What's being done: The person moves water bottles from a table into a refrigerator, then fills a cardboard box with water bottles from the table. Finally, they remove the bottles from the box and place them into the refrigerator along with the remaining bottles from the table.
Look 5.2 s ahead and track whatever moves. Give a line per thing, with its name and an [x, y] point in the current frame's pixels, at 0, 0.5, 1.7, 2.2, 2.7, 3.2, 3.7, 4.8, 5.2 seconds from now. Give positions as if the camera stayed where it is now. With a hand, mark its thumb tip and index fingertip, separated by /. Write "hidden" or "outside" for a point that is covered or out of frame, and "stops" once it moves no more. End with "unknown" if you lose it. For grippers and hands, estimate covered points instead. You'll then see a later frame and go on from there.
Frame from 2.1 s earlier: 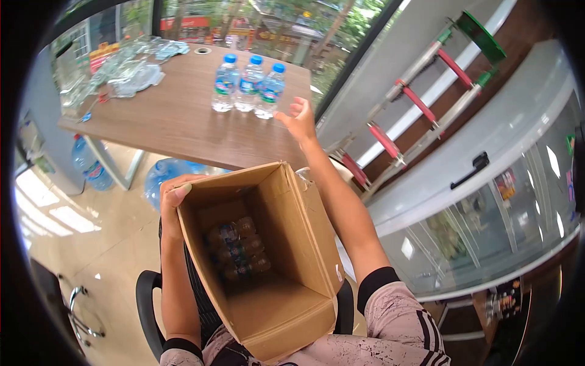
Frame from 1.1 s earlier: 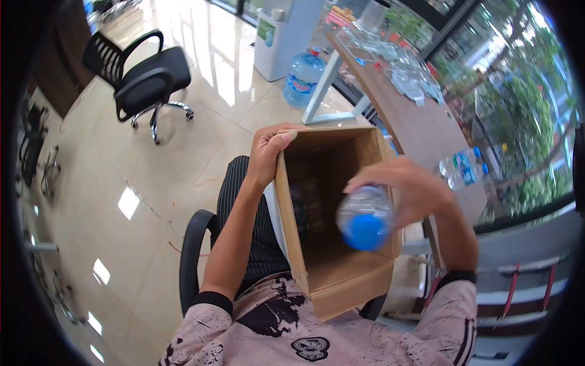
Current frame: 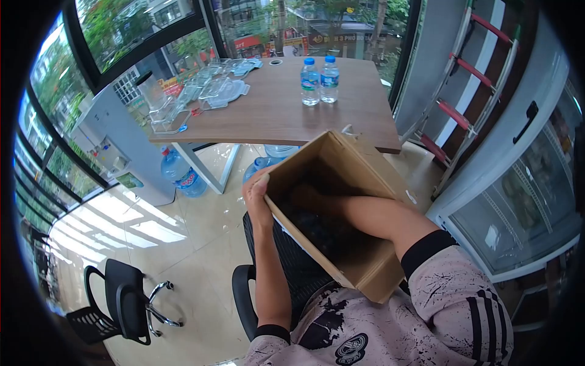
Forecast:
cardboard box: [336, 212] [307, 228] [279, 238] [341, 219] [339, 224] [296, 244] [264, 253] [325, 231] [326, 230]
small water bottle with blue cap: [329, 80] [329, 80] [331, 155] hidden hidden hidden hidden hidden hidden
small water bottle with blue cap: [310, 81] [310, 81] [310, 81] [310, 81] [310, 81] [310, 81] [281, 87] hidden hidden
left hand: [261, 180]/[278, 170] [210, 222]/[227, 204] [209, 229]/[220, 210] [264, 187]/[280, 175] [255, 199]/[273, 182] [204, 262]/[215, 235] [193, 280]/[198, 256] [244, 205]/[261, 188] [236, 211]/[252, 193]
right hand: [285, 206]/[284, 196] [303, 114]/[299, 110] [338, 181]/[301, 142] [340, 233]/[323, 231] [311, 235]/[297, 225] [307, 87]/[323, 85] [276, 95]/[278, 87] [306, 225]/[292, 215] [306, 235]/[288, 220]

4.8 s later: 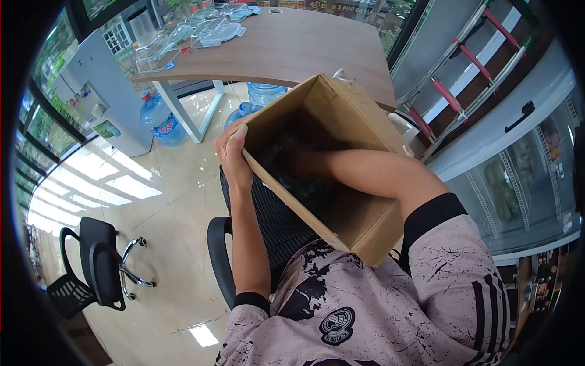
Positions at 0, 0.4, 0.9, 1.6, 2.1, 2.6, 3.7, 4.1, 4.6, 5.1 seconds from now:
cardboard box: [327, 167] [327, 166] [278, 206] [219, 240] [170, 223] [170, 194] [184, 184] [191, 181] [181, 176] [178, 182]
left hand: [237, 132]/[255, 119] [226, 139]/[244, 124] [184, 217]/[187, 191] [230, 286]/[196, 304] [179, 289]/[181, 273] [204, 269]/[203, 264] [193, 222]/[191, 226] [206, 220]/[196, 226] [206, 206]/[194, 208] [210, 206]/[203, 207]
right hand: [291, 173]/[277, 161] [297, 177]/[278, 160] [304, 152]/[292, 137] [239, 178]/[233, 167] [165, 176]/[171, 163] [181, 168]/[186, 162] [228, 192]/[232, 182] [222, 184]/[233, 179] [197, 184]/[202, 183] [173, 156]/[182, 150]

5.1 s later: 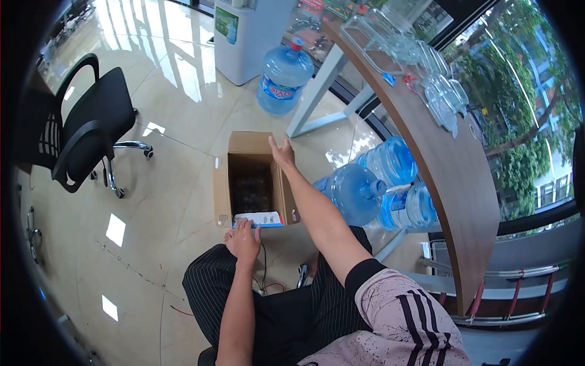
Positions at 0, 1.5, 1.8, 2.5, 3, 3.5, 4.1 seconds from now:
cardboard box: [254, 181] [263, 197] [259, 190] [263, 190] [262, 194] [252, 193] [260, 195]
left hand: [258, 230]/[250, 222] [242, 224]/[227, 210] [242, 227]/[227, 205] [247, 236]/[247, 212] [247, 225]/[244, 210] [250, 230]/[245, 212] [252, 244]/[247, 221]
right hand: [269, 139]/[280, 140] [276, 201]/[285, 183] [260, 176]/[258, 156] [285, 208]/[299, 194] [285, 229]/[292, 210] [265, 239]/[268, 215] [273, 246]/[275, 220]

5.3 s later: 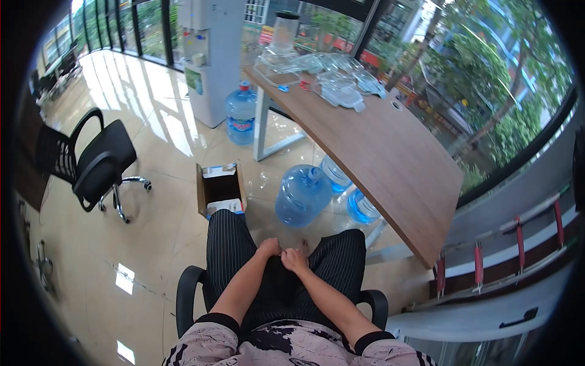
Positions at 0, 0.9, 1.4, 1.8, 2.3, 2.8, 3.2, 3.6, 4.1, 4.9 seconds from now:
cardboard box: [221, 189] [220, 192] [217, 190] [218, 192] [221, 192] [223, 195] [231, 199] [251, 194] [293, 279] [338, 290]
left hand: [280, 251]/[275, 247] [238, 243]/[231, 237] [218, 216]/[214, 208] [223, 224]/[225, 218] [225, 222]/[227, 220] [230, 227]/[230, 227] [225, 233]/[228, 233] [241, 265]/[257, 258] [290, 350]/[310, 340] [326, 364]/[354, 344]
right hand: [282, 253]/[285, 253] [222, 209]/[223, 199] [227, 216]/[231, 217] [224, 191]/[225, 185] [218, 171]/[225, 163] [226, 177]/[227, 167] [247, 176]/[250, 175] [267, 151]/[270, 144] [322, 197]/[320, 183] [386, 234]/[394, 232]

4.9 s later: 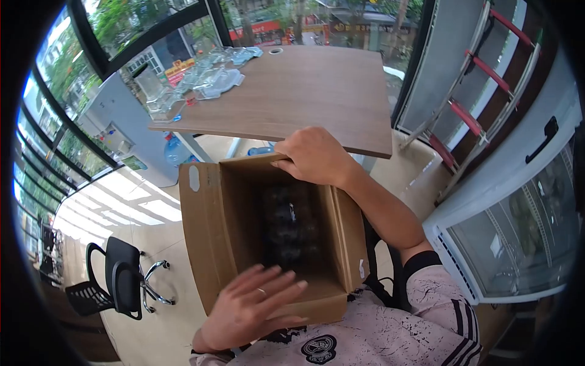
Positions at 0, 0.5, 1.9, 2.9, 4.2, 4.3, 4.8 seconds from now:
cardboard box: [274, 238] [306, 218] [232, 252] [240, 246] [239, 226] [232, 237] [221, 262]
small water bottle with blue cap: hidden hidden hidden [236, 250] [285, 72] [277, 74] [277, 74]
left hand: [296, 315]/[301, 283] [266, 198]/[251, 160] [173, 217]/[177, 215] [173, 215]/[177, 200] [195, 192]/[202, 176] [185, 201]/[190, 186] [154, 238]/[161, 241]
right hand: [279, 163]/[290, 156] [318, 153]/[331, 150] [253, 262]/[239, 252] [245, 253]/[222, 246] [281, 64]/[295, 47] [274, 55]/[290, 38] [264, 276]/[258, 271]

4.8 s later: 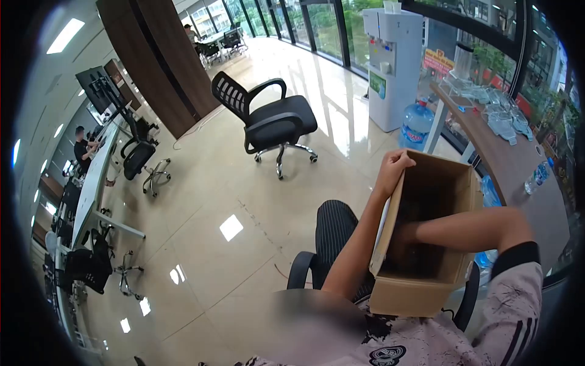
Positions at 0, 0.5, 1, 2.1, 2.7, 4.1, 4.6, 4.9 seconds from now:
cardboard box: [426, 231] [439, 237] [448, 242] [465, 240] [430, 245] [457, 262] [463, 258] [463, 252]
small water bottle with blue cap: hidden hidden [486, 235] [550, 191] stops
small water bottle with blue cap: hidden hidden hidden hidden hidden [475, 235] [550, 231] [534, 200]
left hand: [410, 158]/[410, 166] [425, 165]/[421, 171] [446, 162]/[457, 164] [457, 169]/[466, 169] [415, 164]/[422, 165] [470, 179]/[480, 181] [476, 173]/[486, 181] [465, 169]/[475, 174]
right hand: [398, 265]/[394, 256] [400, 264]/[390, 253] [498, 256]/[503, 209] [547, 179]/[563, 187] [388, 214]/[385, 209] [488, 226]/[500, 232] [563, 207]/[564, 225] [542, 183]/[547, 197]

